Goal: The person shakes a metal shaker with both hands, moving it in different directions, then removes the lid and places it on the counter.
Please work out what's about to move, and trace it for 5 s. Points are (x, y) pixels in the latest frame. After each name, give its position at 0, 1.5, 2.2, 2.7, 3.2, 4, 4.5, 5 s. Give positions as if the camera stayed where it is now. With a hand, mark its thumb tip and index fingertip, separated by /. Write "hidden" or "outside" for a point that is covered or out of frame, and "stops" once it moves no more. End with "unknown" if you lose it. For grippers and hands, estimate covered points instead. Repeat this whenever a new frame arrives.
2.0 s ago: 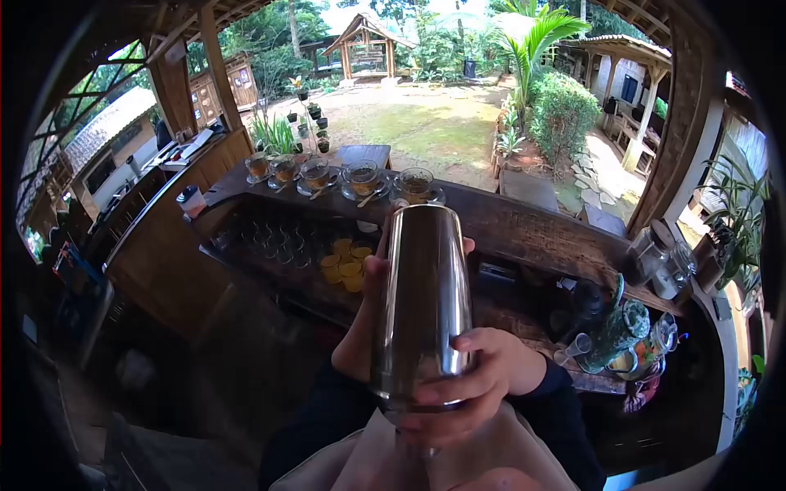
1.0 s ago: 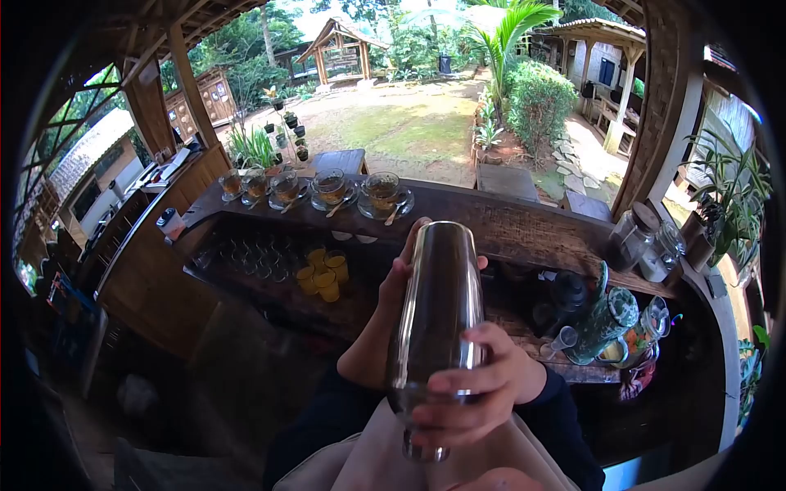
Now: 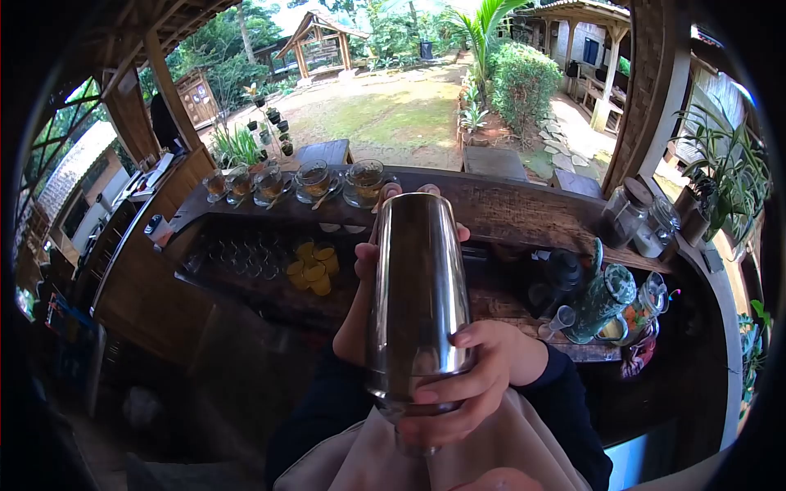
stainless steel cocktail shaker: (419, 313) (424, 285) (431, 255) (399, 288) (380, 306) (360, 247) (297, 289) (212, 292)
left hand: (345, 243)/(423, 184) (371, 202)/(437, 199) (399, 208)/(440, 197) (346, 202)/(411, 186) (310, 223)/(375, 183) (318, 204)/(358, 191) (260, 228)/(307, 209) (185, 236)/(213, 206)
right hand: (416, 359)/(408, 369) (430, 359)/(428, 369) (437, 339)/(433, 299) (407, 374)/(402, 384) (392, 371)/(380, 379) (363, 318)/(348, 300) (312, 362)/(292, 359) (236, 371)/(219, 384)

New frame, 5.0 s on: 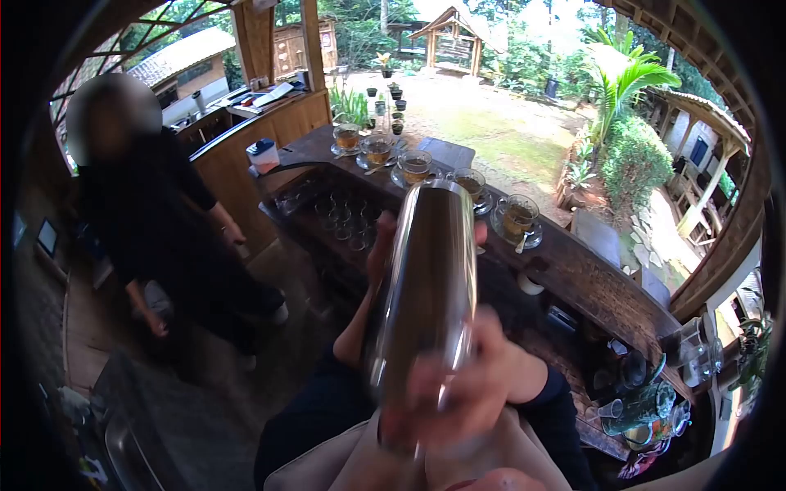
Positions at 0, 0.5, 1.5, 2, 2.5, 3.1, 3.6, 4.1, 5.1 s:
stainless steel cocktail shaker: (424, 304) (359, 264) (421, 259) (470, 294) (522, 294) (498, 171) (467, 181) (461, 222) (467, 267)
left hand: (378, 206)/(447, 198) (347, 187)/(402, 185) (421, 164)/(468, 171) (447, 188)/(504, 156) (508, 202)/(553, 174) (480, 141)/(510, 149) (453, 140)/(479, 144) (447, 147)/(479, 151) (452, 156)/(487, 155)
right hand: (418, 400)/(400, 415) (334, 340)/(312, 349) (393, 348)/(370, 357) (446, 348)/(433, 361) (483, 381)/(468, 389) (479, 238)/(483, 192) (442, 231)/(441, 194) (437, 304)/(424, 311) (439, 341)/(422, 386)

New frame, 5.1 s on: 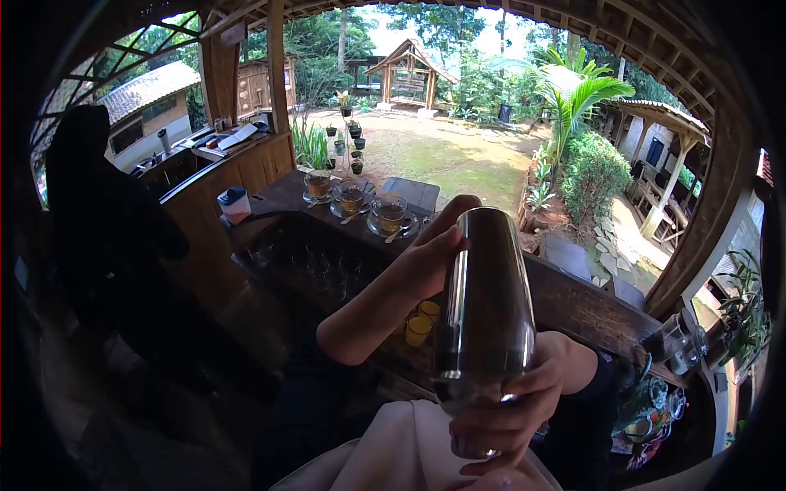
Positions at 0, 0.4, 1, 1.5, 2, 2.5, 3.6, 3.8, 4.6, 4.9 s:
stainless steel cocktail shaker: (485, 325) (459, 315) (456, 233) (449, 233) (460, 239) (472, 244) (577, 360) (569, 308) (588, 362) (541, 392)
left hand: (454, 216)/(486, 212) (415, 178)/(469, 182) (419, 178)/(460, 183) (438, 185)/(468, 191) (446, 195)/(474, 206) (443, 194)/(473, 202) (550, 264)/(587, 275) (527, 260)/(557, 267) (553, 297)/(592, 299) (490, 320)/(544, 293)
right hand: (470, 395)/(468, 438) (440, 396)/(427, 443) (437, 310)/(449, 320) (434, 326)/(455, 331) (443, 297)/(458, 291) (449, 312)/(478, 306) (530, 430)/(563, 473) (568, 359)/(617, 346) (574, 410)/(595, 397) (529, 450)/(534, 456)

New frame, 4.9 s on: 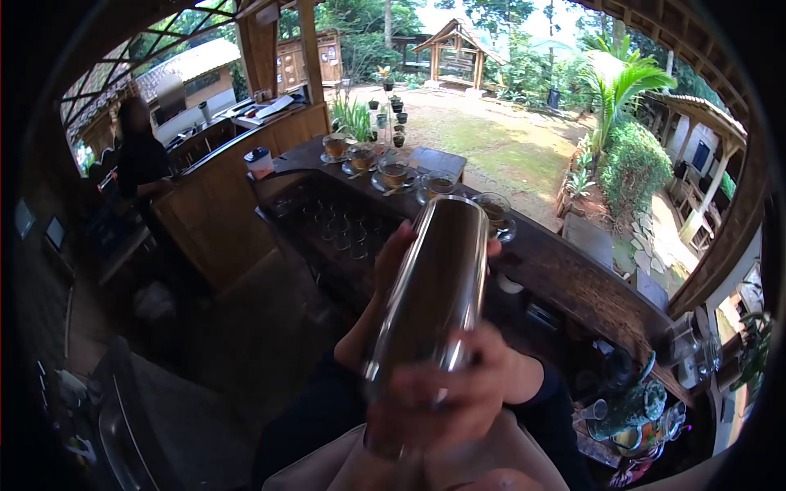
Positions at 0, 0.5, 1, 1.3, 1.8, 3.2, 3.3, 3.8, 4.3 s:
stainless steel cocktail shaker: (429, 313) (261, 251) (227, 241) (249, 207) (261, 218) (246, 220) (239, 236) (227, 238) (222, 243)
left hand: (388, 230)/(453, 211) (239, 205)/(279, 180) (207, 207)/(228, 179) (247, 198)/(261, 188) (255, 205)/(270, 197) (242, 210)/(255, 199) (225, 205)/(248, 191) (204, 206)/(228, 187) (200, 207)/(231, 183)
right hand: (407, 381)/(394, 381) (262, 296)/(245, 282) (227, 271)/(217, 255) (236, 231)/(230, 200) (246, 243)/(242, 208) (238, 246)/(222, 217) (238, 280)/(222, 272) (233, 282)/(218, 283) (229, 297)/(214, 293)

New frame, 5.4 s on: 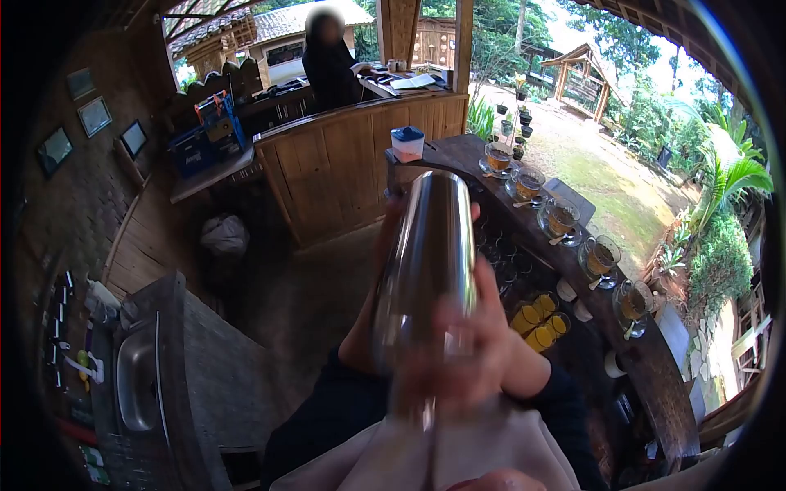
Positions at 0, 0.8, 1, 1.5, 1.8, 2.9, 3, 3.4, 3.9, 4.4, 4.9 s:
stainless steel cocktail shaker: (426, 288) (405, 315) (412, 233) (430, 224) (411, 306) (449, 247) (449, 261) (465, 240) (491, 236) (489, 249) (470, 261)
left hand: (400, 200)/(454, 197) (338, 204)/(411, 172) (404, 193)/(441, 190) (401, 192)/(440, 185) (360, 207)/(441, 192) (432, 223)/(468, 229) (434, 216)/(464, 229) (424, 213)/(458, 206) (450, 210)/(481, 205) (456, 196)/(498, 200) (469, 193)/(515, 207)
right hand: (420, 369)/(411, 379) (414, 398)/(404, 415) (407, 277)/(411, 241) (419, 256)/(433, 211) (400, 399)/(399, 425) (441, 296)/(437, 268) (442, 320)/(433, 292) (453, 279)/(466, 235) (480, 266)/(506, 220) (476, 292)/(494, 259) (443, 322)/(440, 306)

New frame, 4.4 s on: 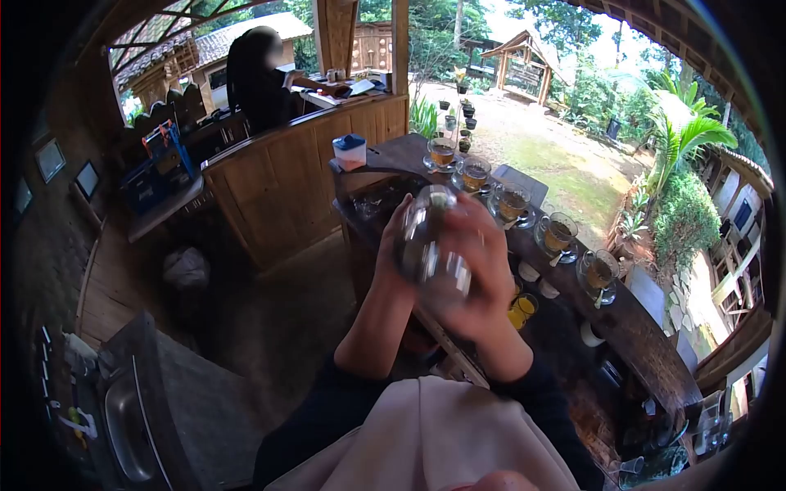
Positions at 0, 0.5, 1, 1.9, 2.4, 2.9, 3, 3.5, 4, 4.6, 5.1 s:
stainless steel cocktail shaker: (435, 243) (417, 258) (486, 234) (735, 363) hidden hidden hidden hidden (711, 307) (564, 248) (462, 216)
left hand: (398, 196)/(440, 194) (409, 191)/(457, 198) (471, 166)/(509, 178) (748, 266)/(760, 280) unknown
right hand: (426, 288)/(436, 253) (397, 323)/(390, 307) (472, 305)/(465, 269) unknown

